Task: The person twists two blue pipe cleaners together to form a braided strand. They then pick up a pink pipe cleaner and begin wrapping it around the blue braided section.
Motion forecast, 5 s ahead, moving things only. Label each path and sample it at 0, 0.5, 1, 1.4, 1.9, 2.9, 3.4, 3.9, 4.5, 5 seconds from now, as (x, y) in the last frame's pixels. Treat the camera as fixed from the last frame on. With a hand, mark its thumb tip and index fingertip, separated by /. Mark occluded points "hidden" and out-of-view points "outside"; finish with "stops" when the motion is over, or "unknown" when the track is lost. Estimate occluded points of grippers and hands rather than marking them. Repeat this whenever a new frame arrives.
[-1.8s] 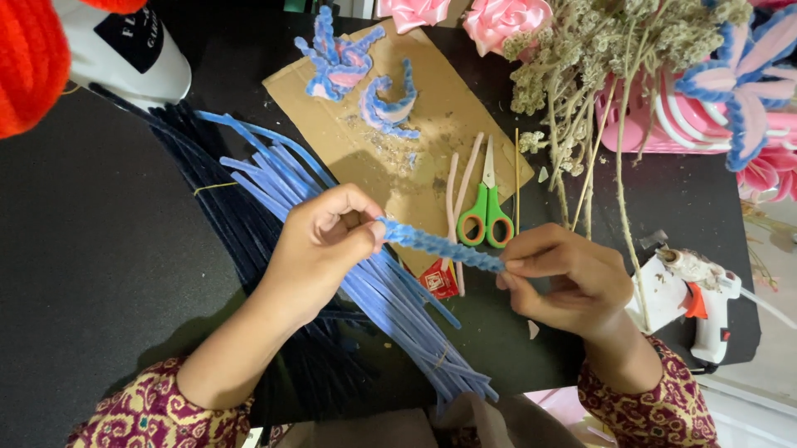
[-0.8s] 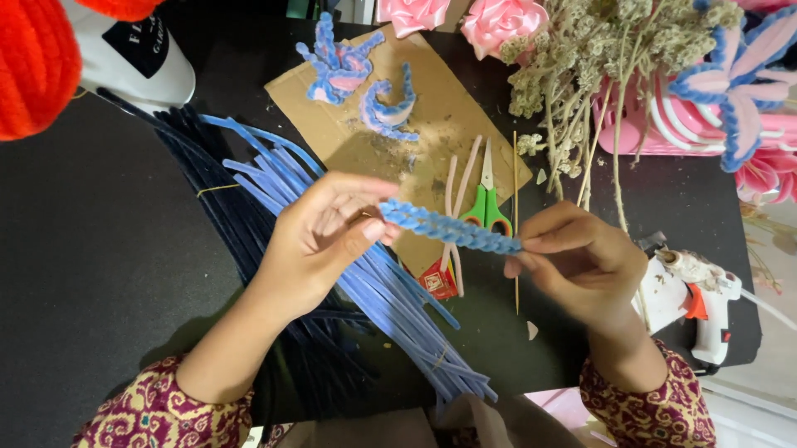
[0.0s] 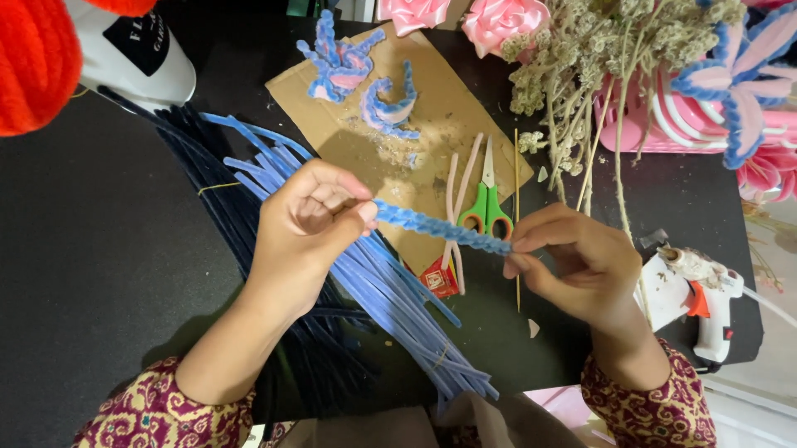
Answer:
twisted blue pipe cleaner strand: (441, 229) (448, 219) (443, 210) (449, 214) (450, 216) (445, 224) (447, 206) (447, 212) (454, 212) (447, 204)
left hand: (369, 211)/(365, 194) (376, 208)/(384, 188) (368, 200)/(377, 183) (371, 204)/(379, 188) (375, 209)/(383, 190) (377, 226)/(374, 207) (381, 211)/(383, 189) (386, 217)/(391, 195) (368, 215)/(374, 204) (360, 201)/(367, 186)
right hand: (509, 261)/(512, 251) (519, 241)/(523, 223) (508, 237)/(514, 215) (510, 239)/(513, 211) (509, 232)/(511, 212) (520, 225)/(520, 218) (510, 216)/(508, 205) (510, 216)/(508, 206) (534, 212)/(531, 207) (530, 213)/(527, 203)

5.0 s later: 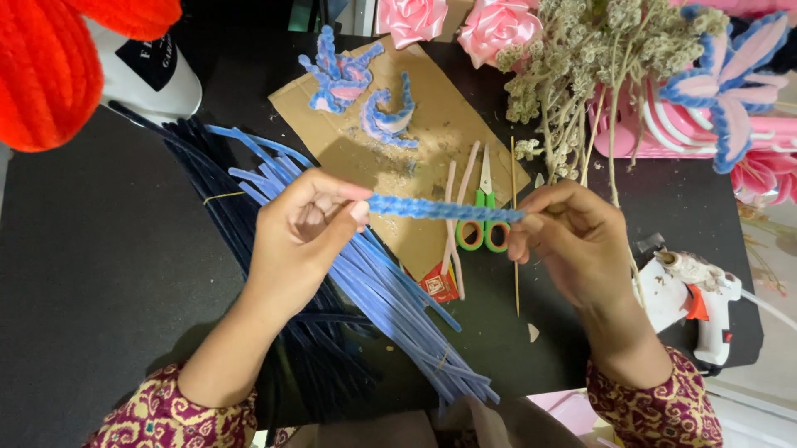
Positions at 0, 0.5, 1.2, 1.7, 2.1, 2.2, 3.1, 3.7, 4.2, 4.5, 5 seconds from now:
left hand: (360, 208)/(367, 193) (364, 206)/(363, 186) (355, 211)/(355, 195) (361, 203)/(370, 185) (363, 205)/(371, 190) (365, 206)/(372, 191) (366, 214)/(370, 200) (367, 213)/(372, 199) (364, 224)/(379, 207) (365, 228)/(378, 214) (361, 228)/(376, 214)
right hand: (525, 218)/(523, 209) (516, 216)/(508, 206) (521, 223)/(514, 218) (519, 215)/(518, 208) (523, 209)/(520, 197) (522, 209)/(520, 197) (519, 216)/(529, 191) (518, 215)/(518, 200) (515, 216)/(521, 173) (513, 217)/(521, 165) (513, 218)/(508, 186)

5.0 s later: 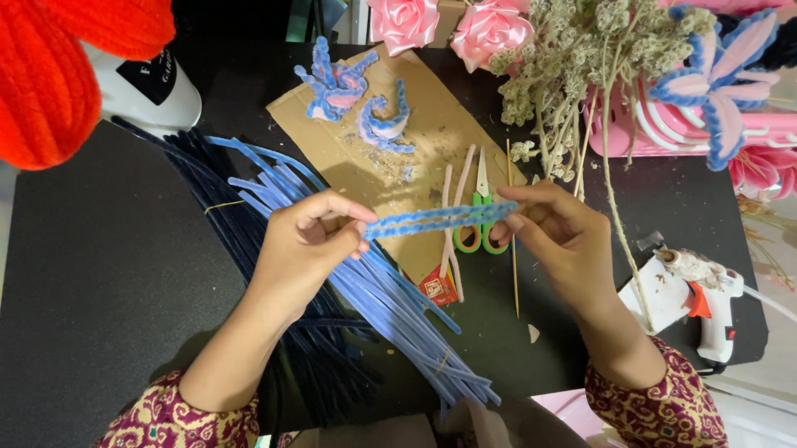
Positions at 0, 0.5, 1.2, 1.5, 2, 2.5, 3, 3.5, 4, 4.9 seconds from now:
twisted blue pipe cleaner strand: (440, 219) (438, 217) (447, 216) (443, 219) (448, 212) (383, 229) (384, 235) (410, 260) (415, 264) (409, 267)
left hand: (358, 233)/(372, 219) (358, 228)/(370, 214) (372, 239)/(382, 225) (365, 229)/(374, 215) (349, 205)/(368, 181) (381, 225)/(397, 215) (387, 235)/(395, 218) (421, 266)/(422, 240) (424, 272)/(430, 252) (426, 279)/(435, 272)
right hand: (508, 219)/(502, 189) (506, 219)/(499, 194) (519, 208)/(512, 190) (517, 212)/(510, 201) (518, 212)/(516, 199) (456, 271)/(452, 252) (451, 289)/(440, 263) (431, 307)/(422, 285) (435, 293)/(434, 304) (439, 291)/(435, 303)

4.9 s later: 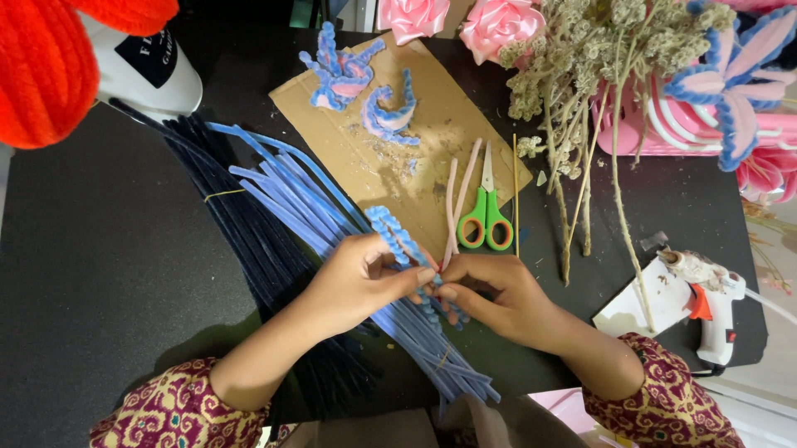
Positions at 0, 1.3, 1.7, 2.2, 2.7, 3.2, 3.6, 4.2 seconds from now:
twisted blue pipe cleaner strand: (412, 261) (410, 249) (418, 246) (422, 246) (395, 238) (368, 247) (412, 244) (446, 208)
pink pipe cleaner: (451, 227) (451, 227) (451, 227) (451, 227) (451, 227) (471, 247) (496, 266) (461, 274)
left hand: (430, 274)/(439, 267) (421, 266)/(433, 239) (420, 260)/(435, 245) (420, 261)/(410, 249) (399, 232)/(400, 205) (390, 231)/(409, 215) (431, 220)/(454, 220) (479, 223)/(484, 215)
right hand: (443, 286)/(437, 299) (445, 278)/(456, 273) (456, 272)/(460, 276) (457, 271)/(453, 288) (461, 248)/(449, 221) (469, 251)/(460, 238) (480, 267)/(474, 260) (489, 235)/(489, 219)

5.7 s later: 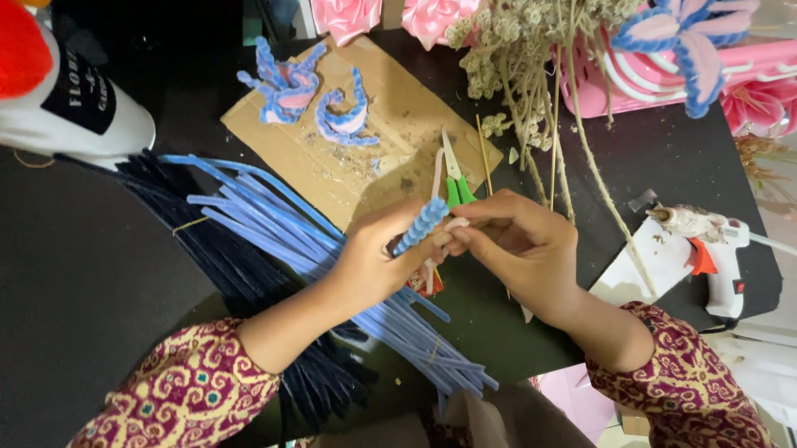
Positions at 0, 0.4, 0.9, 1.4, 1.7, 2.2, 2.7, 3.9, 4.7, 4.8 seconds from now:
twisted blue pipe cleaner strand: (411, 236) (411, 241) (406, 241) (403, 238) (404, 241) (405, 247) (401, 245) (404, 252) stops
pink pipe cleaner: (451, 231) (452, 242) (450, 254) (447, 259) (448, 259) (449, 264) (451, 257) (453, 254) (453, 260) (453, 263)
left hand: (447, 232)/(456, 210) (443, 244)/(463, 221) (449, 246)/(449, 243) (438, 241)/(442, 236) (444, 241)/(445, 235) (452, 244)/(449, 240) (449, 242)/(445, 256) (451, 250)/(443, 268) (454, 256)/(442, 271) (454, 256)/(442, 273)
right hand: (453, 234)/(453, 207) (453, 238)/(453, 214) (455, 245)/(454, 225) (458, 237)/(457, 218) (452, 242)/(451, 223) (455, 250)/(455, 227) (454, 249)/(455, 226) (456, 249)/(454, 227) (455, 255)/(455, 238) (455, 256)/(455, 241)

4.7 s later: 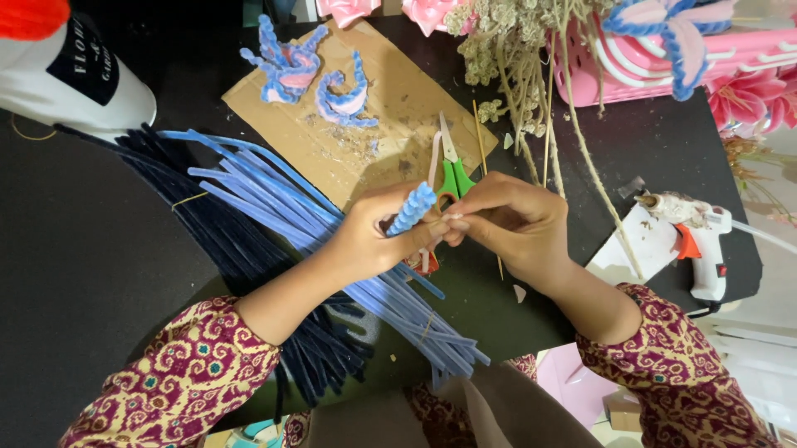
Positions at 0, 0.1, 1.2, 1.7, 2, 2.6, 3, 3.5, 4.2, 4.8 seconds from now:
twisted blue pipe cleaner strand: (405, 219) (406, 218) (384, 176) (380, 205) (382, 207) (373, 207) (369, 206) (370, 207) (377, 213) (380, 206)
pink pipe cleaner: (450, 220) (449, 222) (434, 206) (431, 209) (428, 206) (420, 198) (420, 202) (419, 200) (423, 193) (445, 214)
left hand: (450, 223)/(438, 237) (450, 223)/(439, 237) (424, 182)/(424, 177) (425, 184)/(425, 187) (419, 182)/(420, 187) (395, 176)/(407, 183) (392, 176)/(407, 181) (391, 173)/(405, 182) (407, 179)/(414, 178) (406, 177)/(416, 185)
right hand: (451, 223)/(451, 206) (451, 223)/(451, 209) (430, 230)/(443, 179) (426, 229)/(432, 206) (429, 226)/(439, 226) (435, 222)/(449, 229) (439, 222)/(453, 248) (439, 221)/(445, 247) (438, 214)/(427, 217) (458, 205)/(456, 199)

